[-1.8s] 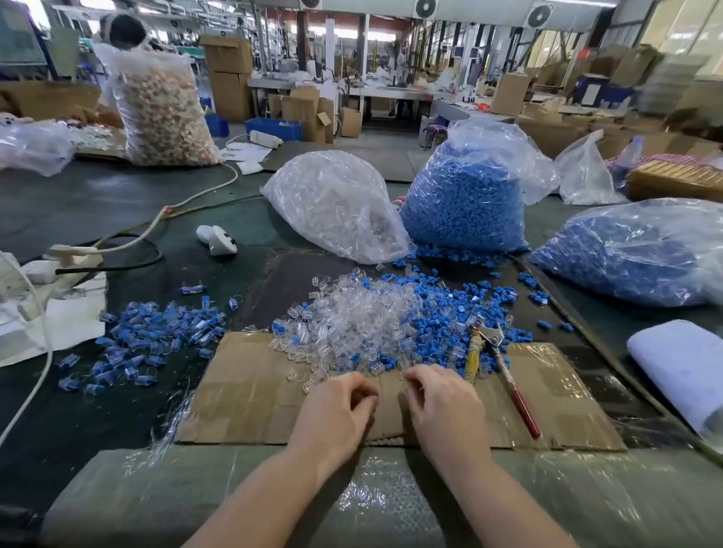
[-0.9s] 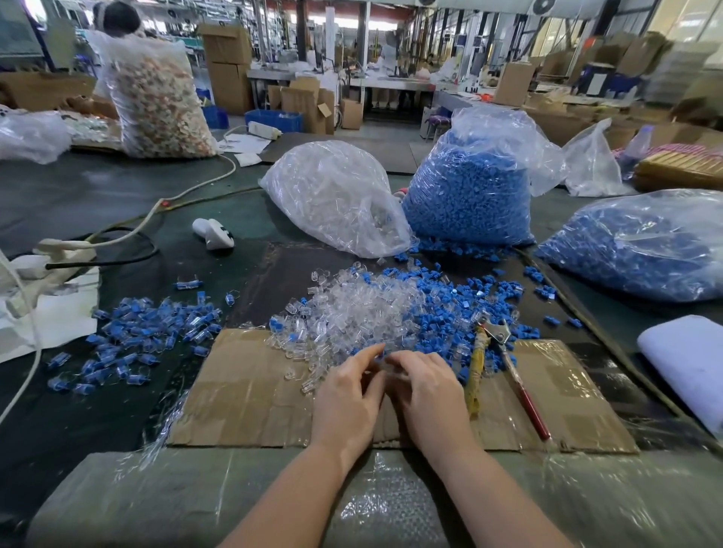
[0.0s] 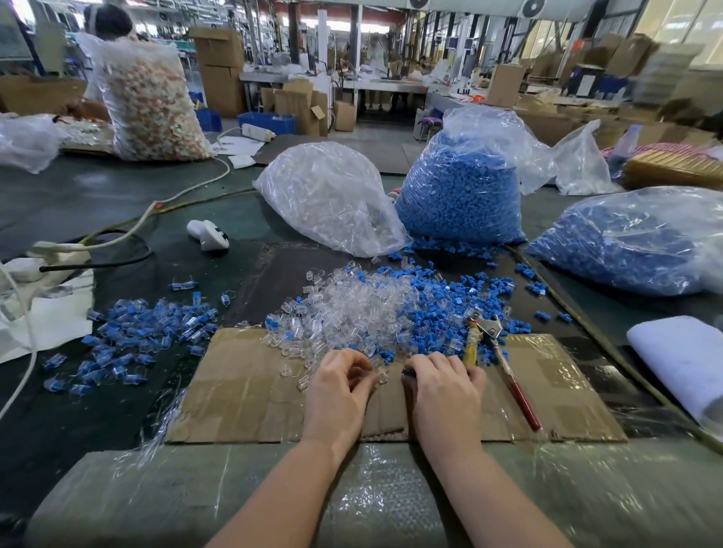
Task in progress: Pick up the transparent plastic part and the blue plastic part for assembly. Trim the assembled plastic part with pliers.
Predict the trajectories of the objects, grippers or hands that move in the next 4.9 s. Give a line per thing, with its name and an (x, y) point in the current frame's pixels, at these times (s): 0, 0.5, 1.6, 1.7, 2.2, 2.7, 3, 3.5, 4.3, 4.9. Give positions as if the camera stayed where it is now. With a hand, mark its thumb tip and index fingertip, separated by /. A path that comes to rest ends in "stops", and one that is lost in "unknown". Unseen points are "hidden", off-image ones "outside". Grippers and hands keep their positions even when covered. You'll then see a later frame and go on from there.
pliers with yellow and red handles: (491, 359) (491, 359) (491, 359) (491, 359) (491, 359) (491, 359) (491, 359) (486, 349) (441, 391) (433, 379)
transparent plastic part: (372, 372) (373, 368) (380, 378) (379, 379) (380, 377) (379, 378) (378, 375) (379, 373) (374, 348) (375, 338)
blue plastic part: (408, 372) hidden (387, 380) (387, 381) (386, 378) (385, 380) (383, 379) (383, 377) (378, 349) (379, 337)
left hand: (376, 375)/(377, 368) (381, 371)/(380, 374) (380, 378)/(393, 374) (383, 381)/(394, 377) (381, 378)/(386, 373) (378, 379)/(384, 374) (378, 377)/(381, 373) (375, 375)/(378, 369) (373, 350)/(373, 345) (374, 343)/(375, 336)
right hand: (420, 381)/(409, 377) (410, 389)/(402, 379) (394, 378)/(402, 396) (392, 379)/(400, 395) (387, 382)/(392, 390) (382, 384)/(379, 374) (394, 376)/(394, 361) (459, 368)/(504, 351) (443, 413)/(429, 395) (431, 421)/(415, 394)

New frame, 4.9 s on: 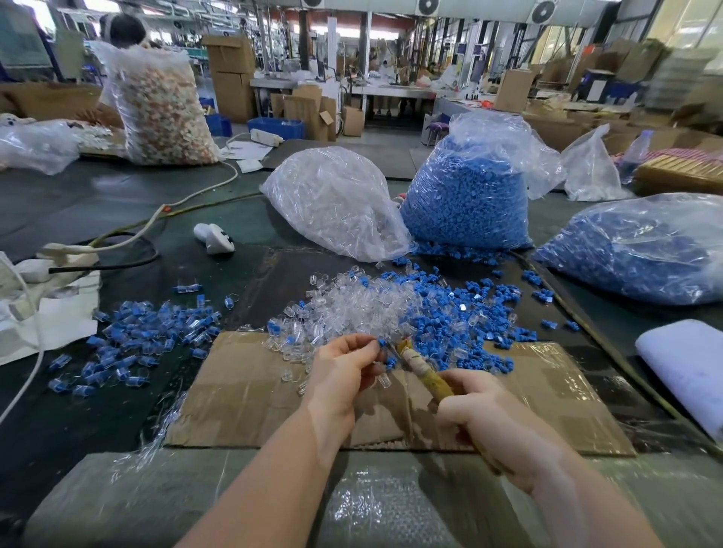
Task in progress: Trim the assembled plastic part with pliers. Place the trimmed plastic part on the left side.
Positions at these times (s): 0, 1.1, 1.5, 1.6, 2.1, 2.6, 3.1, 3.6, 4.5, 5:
pliers with yellow and red handles: (435, 386) (421, 403) (421, 402) (421, 401) (420, 399) (441, 381) (482, 381) (498, 377) (506, 395) (506, 395)
transparent plastic part: (377, 343) (369, 355) (368, 354) (369, 354) (374, 359) (333, 345) (296, 358) (260, 371) stops
blue plastic part: (382, 342) (373, 355) (373, 354) (373, 354) (377, 359) (337, 346) (301, 360) (267, 374) stops
blue plastic part: hidden hidden hidden hidden hidden hidden hidden hidden (417, 373) (403, 379)
left hand: (376, 348)/(377, 342) (367, 359)/(367, 353) (365, 358)/(368, 353) (366, 357)/(369, 353) (369, 364)/(372, 357) (330, 343)/(333, 339) (269, 356)/(266, 346) (384, 379)/(388, 365) (386, 370)/(389, 351) (383, 375)/(387, 365)
right hand: (433, 430)/(417, 401) (430, 445)/(412, 431) (428, 438)/(414, 430) (431, 439)/(419, 426) (416, 420)/(404, 418) (433, 408)/(423, 369) (461, 387)/(495, 352) (469, 380)/(516, 361) (425, 368)/(420, 369) (409, 381)/(406, 378)

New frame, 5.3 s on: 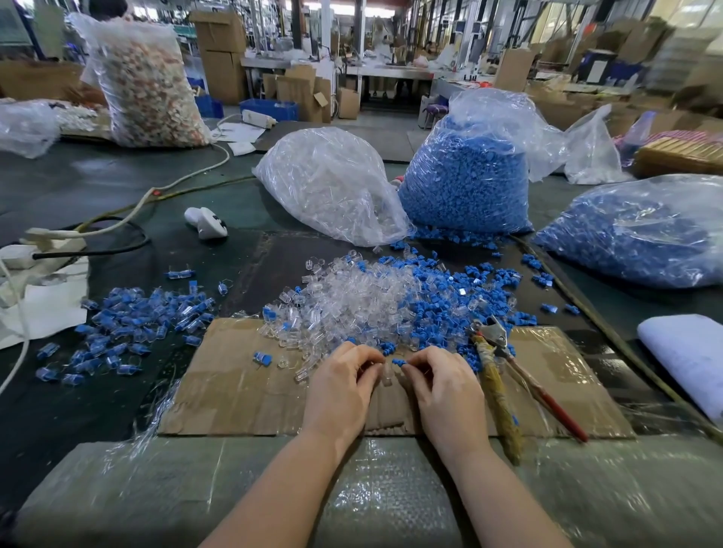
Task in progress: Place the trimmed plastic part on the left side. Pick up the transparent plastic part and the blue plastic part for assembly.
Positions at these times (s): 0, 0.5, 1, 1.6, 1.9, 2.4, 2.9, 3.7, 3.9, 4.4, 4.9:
pliers with yellow and red handles: (508, 380) (508, 380) (508, 380) (508, 380) (508, 380) (508, 380) (498, 370) (421, 381) (419, 381) (417, 381) (410, 380)
transparent plastic part: (383, 364) (380, 361) (375, 361) (384, 371) (380, 366) (382, 368) (381, 360) (367, 333) stops
blue plastic part: (399, 362) (395, 362) (388, 366) (390, 371) (387, 369) (387, 370) (385, 363) (371, 332) stops
left hand: (383, 359)/(388, 356) (379, 362)/(384, 345) (373, 360)/(380, 357) (384, 370)/(392, 369) (380, 364)/(391, 352) (382, 366)/(390, 361) (379, 362)/(384, 355) (366, 336)/(367, 329) (363, 336)/(364, 329) (358, 335)/(360, 328) (359, 340)/(360, 332)
right hand: (405, 365)/(407, 370) (401, 365)/(407, 373) (392, 374)/(401, 382) (389, 376)/(399, 384) (386, 378)/(388, 356) (385, 380)/(386, 365) (477, 374)/(530, 360) (412, 387)/(425, 399) (420, 401)/(423, 402) (419, 401)/(424, 397) (409, 395)/(410, 401)

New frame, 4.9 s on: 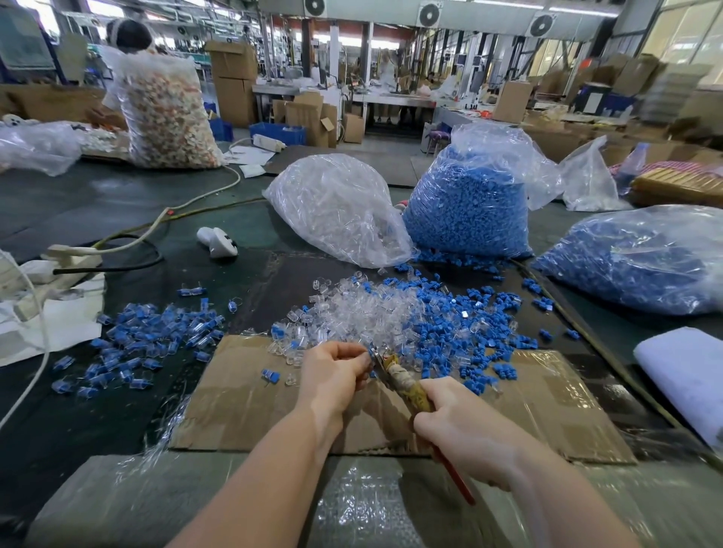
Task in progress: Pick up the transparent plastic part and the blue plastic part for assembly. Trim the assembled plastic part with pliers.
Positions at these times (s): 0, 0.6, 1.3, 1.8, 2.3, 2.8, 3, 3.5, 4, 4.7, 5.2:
pliers with yellow and red handles: (416, 399) (438, 378) (527, 390) (547, 400) (538, 405) stops
transparent plastic part: (369, 355) hidden hidden (262, 371) stops
blue plastic part: (373, 354) hidden hidden (263, 379) stops
left hand: (365, 360)/(366, 352) (307, 340)/(311, 335) (262, 357)/(267, 353) (337, 357)/(335, 338) (369, 371)/(371, 354) (387, 370)/(383, 348) (387, 370)/(384, 349) (387, 374)/(387, 353) (393, 384)/(392, 371) (400, 382)/(399, 365) (403, 391)/(402, 373)
right hand: (414, 414)/(415, 419) (431, 394)/(425, 361) (499, 388)/(539, 374) (489, 377)/(498, 369) (507, 401)/(489, 404) (410, 377)/(407, 373) (406, 377)/(404, 374) (408, 380)/(404, 372) (408, 380)/(403, 374) (415, 383)/(407, 369) (418, 381)/(412, 369)

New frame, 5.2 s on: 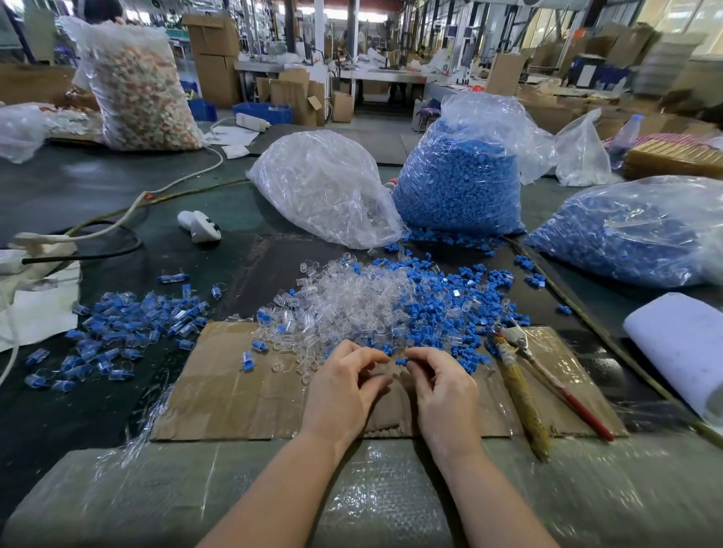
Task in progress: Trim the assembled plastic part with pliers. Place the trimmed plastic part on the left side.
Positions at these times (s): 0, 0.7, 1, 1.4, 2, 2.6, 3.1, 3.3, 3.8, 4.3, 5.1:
pliers with yellow and red handles: (531, 382) (531, 382) (531, 382) (531, 382) (531, 382) (531, 382) (517, 367) (507, 352) (425, 383) (419, 382) (415, 380)
transparent plastic part: hidden (384, 373) (374, 363) (373, 361) (378, 368) (380, 367) (380, 360) (377, 352) (369, 335) stops
blue plastic part: (401, 362) (396, 366) (390, 364) (382, 366) (384, 370) (384, 368) (383, 361) (382, 353) (373, 333) (369, 334) (369, 340)
left hand: (394, 373)/(393, 354) (387, 378)/(390, 371) (375, 371)/(377, 349) (373, 364)/(379, 353) (376, 368)/(386, 363) (383, 367)/(384, 362) (377, 360)/(380, 358) (376, 355)/(378, 352) (368, 340)/(370, 334) (360, 336)/(359, 333) (361, 337)/(363, 332)
right hand: (409, 361)/(402, 350) (405, 365)/(398, 358) (398, 365)/(396, 365) (387, 369)/(390, 376) (378, 376)/(384, 364) (386, 374)/(391, 356) (505, 372)/(541, 359) (494, 355)/(516, 357) (419, 403)/(415, 408) (414, 396)/(418, 401) (399, 389)/(399, 402)

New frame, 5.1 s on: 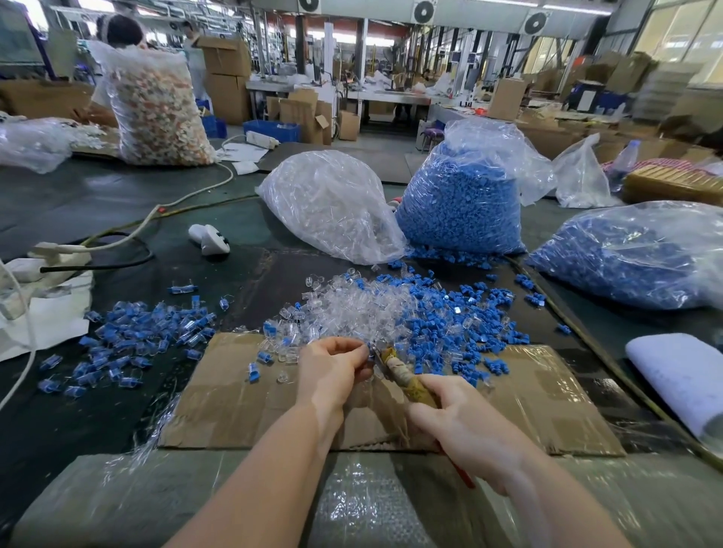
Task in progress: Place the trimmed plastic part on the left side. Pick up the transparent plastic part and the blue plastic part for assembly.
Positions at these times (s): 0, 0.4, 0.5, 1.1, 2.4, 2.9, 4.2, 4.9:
pliers with yellow and red handles: (416, 393) (464, 380) (482, 384) (496, 385) (514, 403) stops
transparent plastic part: (368, 351) (275, 346) (272, 349) (253, 370) stops
blue plastic part: (372, 354) (280, 350) (276, 354) (249, 376) stops
left hand: (364, 351)/(366, 346) (272, 344)/(277, 339) (250, 349)/(257, 345) (336, 361)/(338, 353) (373, 374)/(376, 356) (367, 374)/(375, 352) (380, 382)/(385, 384) (385, 387)/(390, 387)
right hand: (400, 403)/(400, 415) (455, 395)/(476, 352) (470, 397)/(490, 362) (477, 387)/(512, 365) (433, 397)/(418, 365) (420, 415)/(408, 382) (414, 411)/(406, 388) (407, 401)/(400, 385)

